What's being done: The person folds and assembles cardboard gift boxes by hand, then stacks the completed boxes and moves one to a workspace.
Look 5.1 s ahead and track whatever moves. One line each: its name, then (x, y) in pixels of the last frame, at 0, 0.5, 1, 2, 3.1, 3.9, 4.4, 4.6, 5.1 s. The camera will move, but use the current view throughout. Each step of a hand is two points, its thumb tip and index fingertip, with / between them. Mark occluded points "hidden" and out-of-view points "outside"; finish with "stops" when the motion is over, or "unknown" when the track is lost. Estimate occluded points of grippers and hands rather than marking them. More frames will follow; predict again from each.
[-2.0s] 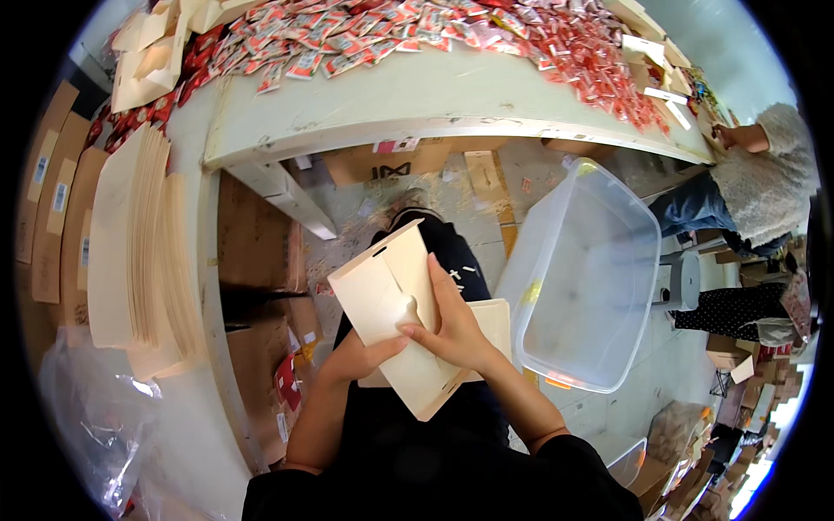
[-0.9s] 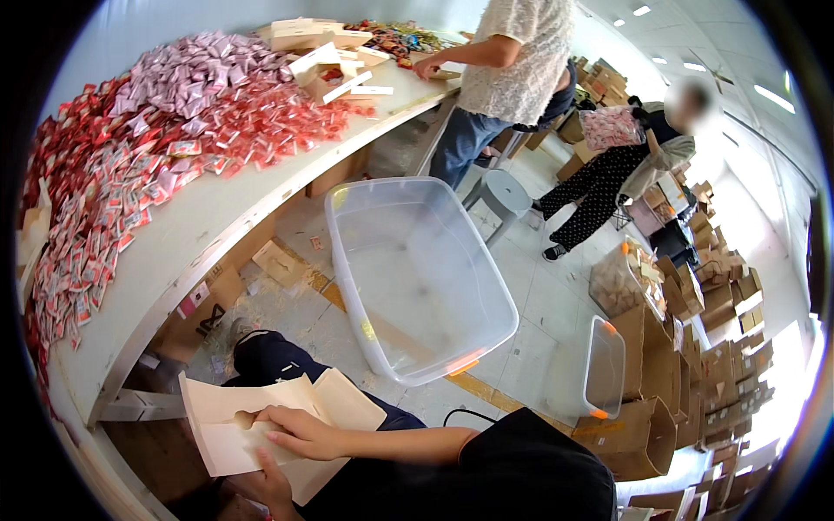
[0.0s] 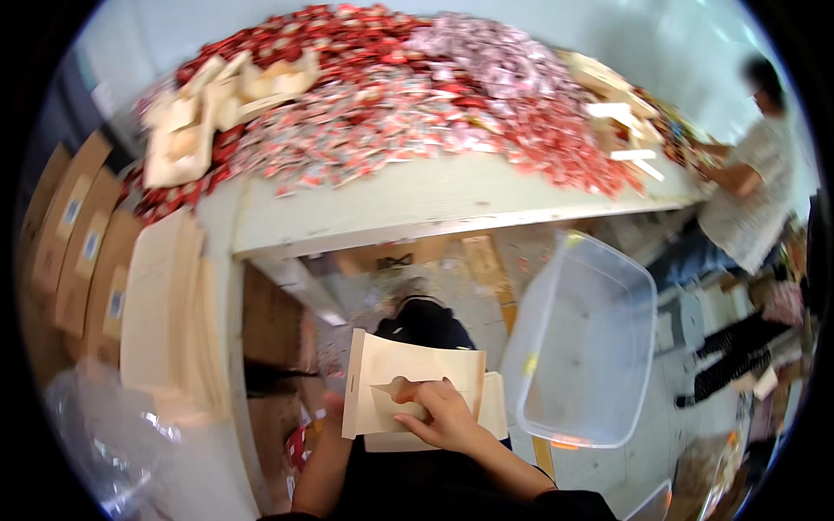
cream die-cut cardboard box insert: (412, 387) (402, 404) (393, 381) (385, 380) (436, 359) (415, 360) (405, 399) (408, 382) (250, 57)
small stack of flat cream cardboard blanks: (469, 417) (469, 417) (469, 417) (469, 417) (469, 417) (469, 417) (469, 417) (469, 417) (432, 410)
left hand: (331, 395)/(386, 362) (387, 363)/(418, 370) (364, 379)/(391, 363) (365, 376)/(365, 343) (409, 379)/(388, 351) (358, 374)/(346, 355) (371, 375)/(371, 385) (360, 359)/(359, 359) (273, 180)/(248, 151)
right hand: (402, 419)/(403, 391) (388, 446)/(385, 424) (386, 436)/(381, 407) (423, 417)/(417, 393) (458, 380)/(462, 347) (449, 362)/(439, 355) (429, 393)/(428, 376) (443, 381)/(440, 351) (483, 388)/(490, 362)

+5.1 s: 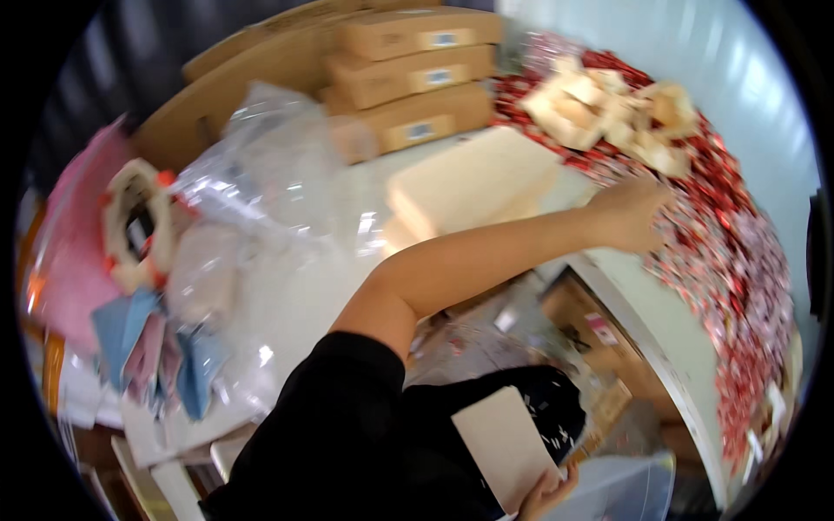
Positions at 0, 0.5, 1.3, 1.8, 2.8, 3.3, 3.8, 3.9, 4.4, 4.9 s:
cream die-cut cardboard box insert: hidden hidden hidden hidden hidden hidden hidden hidden (555, 484) (503, 454)
small stack of flat cream cardboard blanks: (506, 445) (506, 442) (503, 442) (505, 435) (504, 440) (508, 443) (541, 473) (541, 473) (541, 473) (504, 455)
large clear plastic bag: (267, 169) (267, 169) (187, 190) (186, 189) (186, 194) (216, 190) stops
small clear and red plastic packet: hidden hidden hidden hidden (262, 224) (311, 219) (443, 210) (510, 292) (632, 520) hidden
left hand: (654, 228)/(653, 191) (312, 192)/(310, 159) (260, 216)/(264, 193) (272, 190)/(270, 188) (265, 219)/(260, 219) (276, 189)/(280, 173) (466, 204)/(459, 219) (525, 270)/(509, 275) (617, 468)/(629, 455) (499, 428)/(538, 401)
right hand: (549, 471)/(573, 463) (559, 448)/(574, 441) (543, 442)/(549, 438) (535, 438)/(548, 430) (533, 436)/(539, 431) (527, 449)/(537, 440) (533, 427)/(569, 404) (535, 421)/(579, 395) outside unknown

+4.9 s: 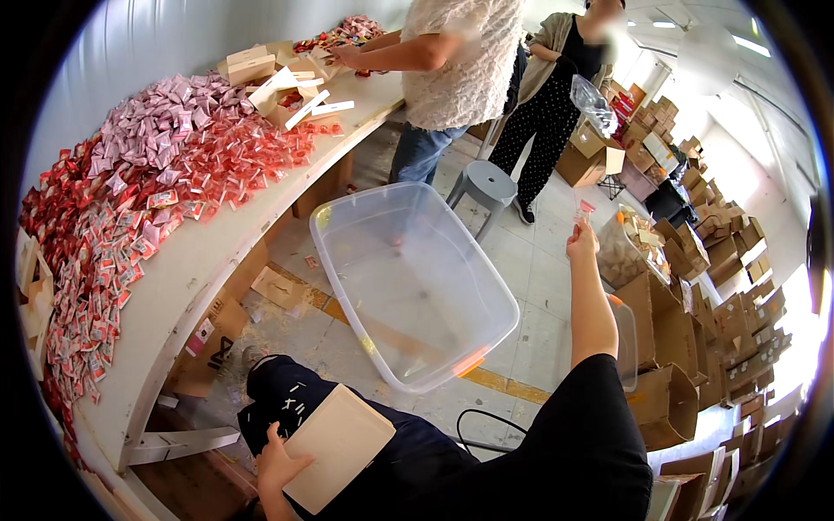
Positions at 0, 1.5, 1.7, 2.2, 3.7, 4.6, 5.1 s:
cream die-cut cardboard box insert: (335, 447) (320, 441) (326, 450) (328, 446) (248, 453) (222, 451) (209, 433)
left hand: (311, 461)/(272, 426) (281, 459)/(256, 436) (262, 479)/(244, 471) (301, 483)/(278, 475) outside/(238, 476) (287, 462)/(277, 444) (297, 459)/(288, 447)
right hand: (577, 216)/(581, 219) (467, 234)/(461, 230) (363, 383)/(351, 357) (353, 394)/(350, 368) (319, 389)/(319, 383) (288, 439)/(286, 433) (297, 441)/(287, 433)

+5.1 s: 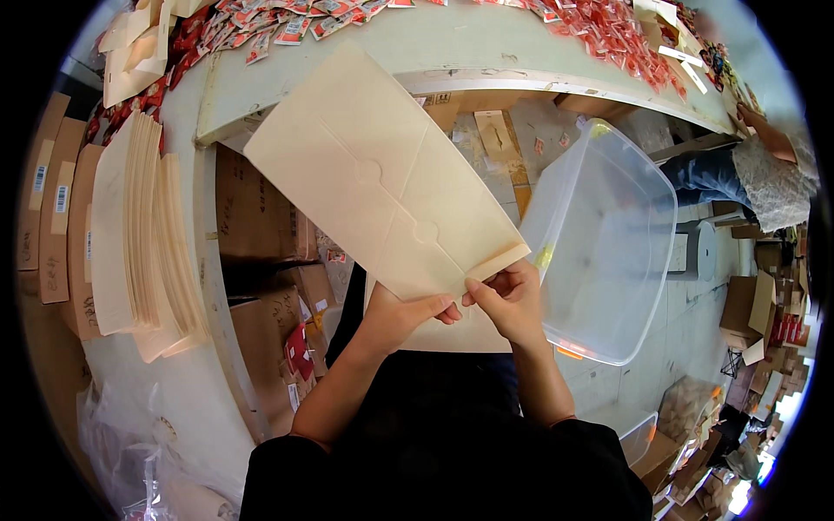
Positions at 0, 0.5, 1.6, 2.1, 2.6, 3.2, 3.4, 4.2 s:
cream die-cut cardboard box insert: (388, 189) (395, 193) (453, 294) (484, 202) (398, 212) (414, 227) (456, 249) (436, 279)
left hand: (448, 297)/(451, 278) (442, 296)/(447, 281) (372, 276)/(397, 270) (430, 276)/(443, 271) (439, 301)/(438, 280) (443, 303)/(444, 280) (450, 320)/(450, 285) (426, 298)/(423, 266)
right hand: (471, 283)/(471, 267) (462, 288)/(457, 264) (551, 257)/(530, 263) (465, 292)/(461, 283) (461, 291)/(465, 269) (485, 283)/(490, 251) (488, 272)/(494, 233) (493, 279)/(493, 252)

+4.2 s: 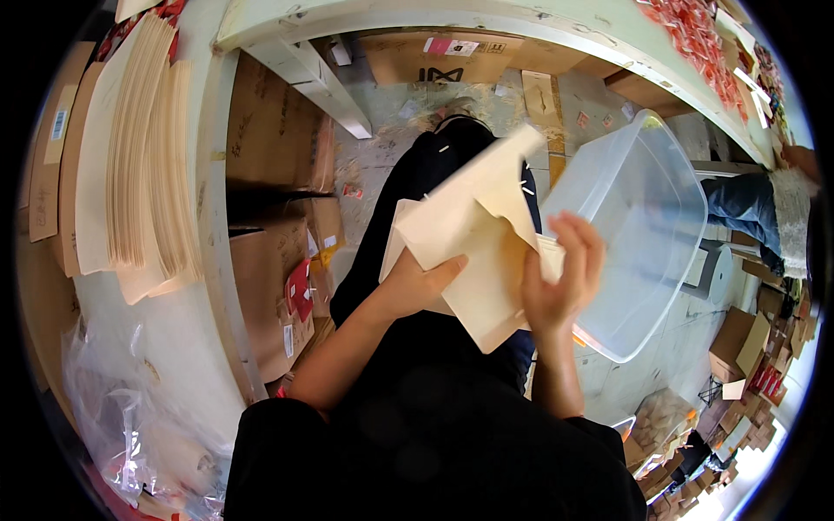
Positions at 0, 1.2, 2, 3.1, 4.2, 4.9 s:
cream die-cut cardboard box insert: (480, 241) (443, 270) (433, 276) (462, 237) (475, 228) outside
left hand: (461, 258)/(462, 221) (401, 207)/(452, 198) (408, 206)/(451, 222) (442, 227)/(448, 176) (477, 226)/(448, 159) (287, 28)/(246, 7)
right hand: (542, 253)/(552, 224) (435, 308)/(447, 290) (414, 329)/(416, 274) (470, 300)/(465, 268) (533, 253)/(510, 225) (555, 253)/(560, 187)

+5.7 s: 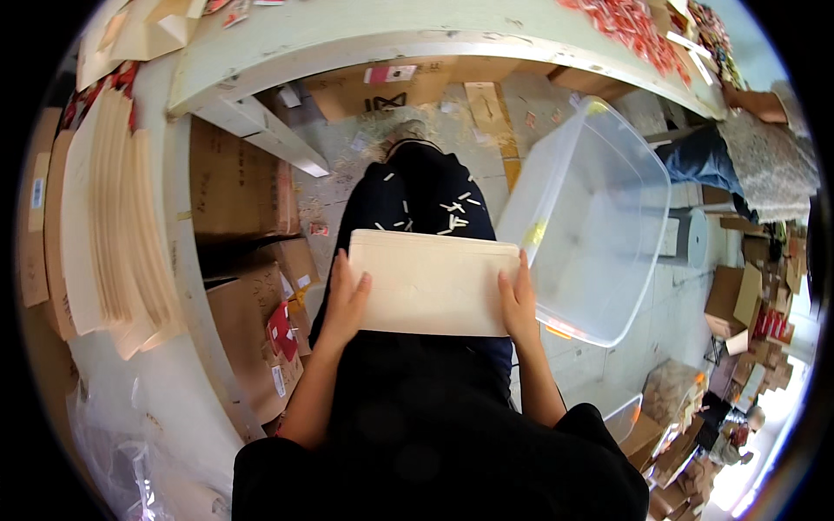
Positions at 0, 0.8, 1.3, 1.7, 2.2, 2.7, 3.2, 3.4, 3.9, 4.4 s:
cream die-cut cardboard box insert: (433, 283) (421, 215) (402, 213) (391, 189) (418, 218) (461, 283) (444, 288) (434, 291) (446, 283) (391, 137)
left hand: (365, 279)/(343, 253) (427, 256)/(427, 233) (462, 305)/(462, 271) (448, 300)/(453, 285) (437, 290)/(441, 264) (327, 258)/(379, 227) (318, 232)/(355, 234) (311, 234)/(334, 249) (365, 255)/(377, 250) (408, 241)/(418, 235)
right hand: (502, 275)/(522, 253) (538, 289)/(500, 247) (471, 267)/(470, 251) (472, 283)/(472, 261) (478, 242)/(462, 232) (525, 224)/(509, 241) (507, 232)/(498, 249) (484, 242)/(475, 256) (528, 223)/(521, 245) (512, 260)/(488, 230)

